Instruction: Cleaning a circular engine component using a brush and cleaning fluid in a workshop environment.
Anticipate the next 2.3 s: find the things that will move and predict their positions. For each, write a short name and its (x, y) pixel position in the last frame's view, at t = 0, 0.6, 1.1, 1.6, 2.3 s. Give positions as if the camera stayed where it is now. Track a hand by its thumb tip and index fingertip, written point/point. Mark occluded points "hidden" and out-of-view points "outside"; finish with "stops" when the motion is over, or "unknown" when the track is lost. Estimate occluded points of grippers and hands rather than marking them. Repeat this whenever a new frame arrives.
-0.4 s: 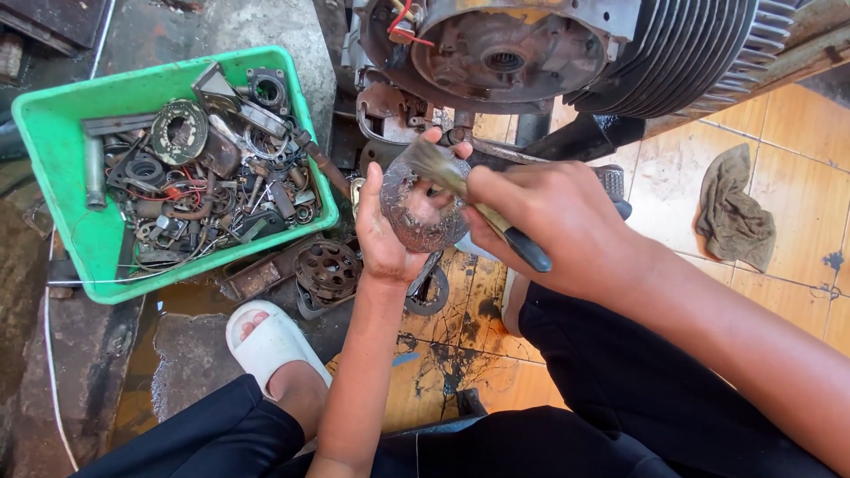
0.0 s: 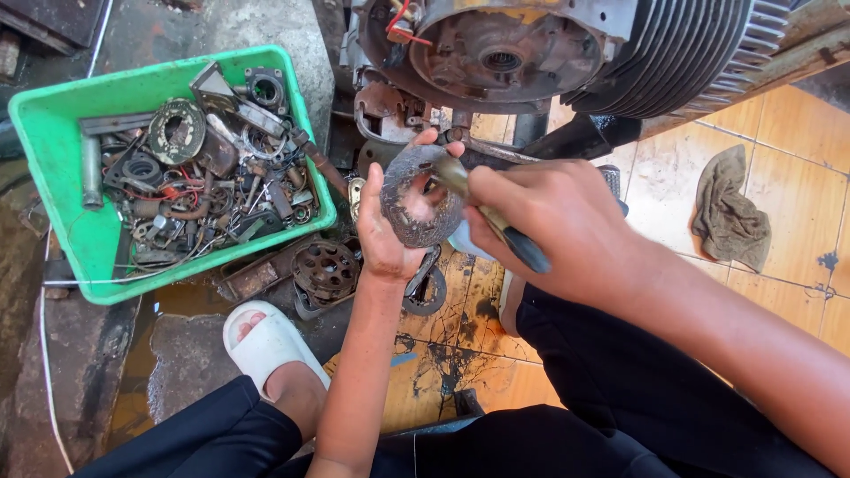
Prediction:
cleaning brush with dark-tipped handle: (487, 212) (480, 222) (487, 217) (493, 210) (493, 195)
left hand: (377, 165)/(432, 136) (365, 163)/(426, 135) (369, 162)/(426, 134) (373, 165)/(430, 136) (353, 166)/(417, 134)
right hand: (473, 208)/(495, 214) (458, 212)/(480, 221) (478, 212)/(488, 216) (498, 211)/(513, 210) (467, 199)/(491, 203)

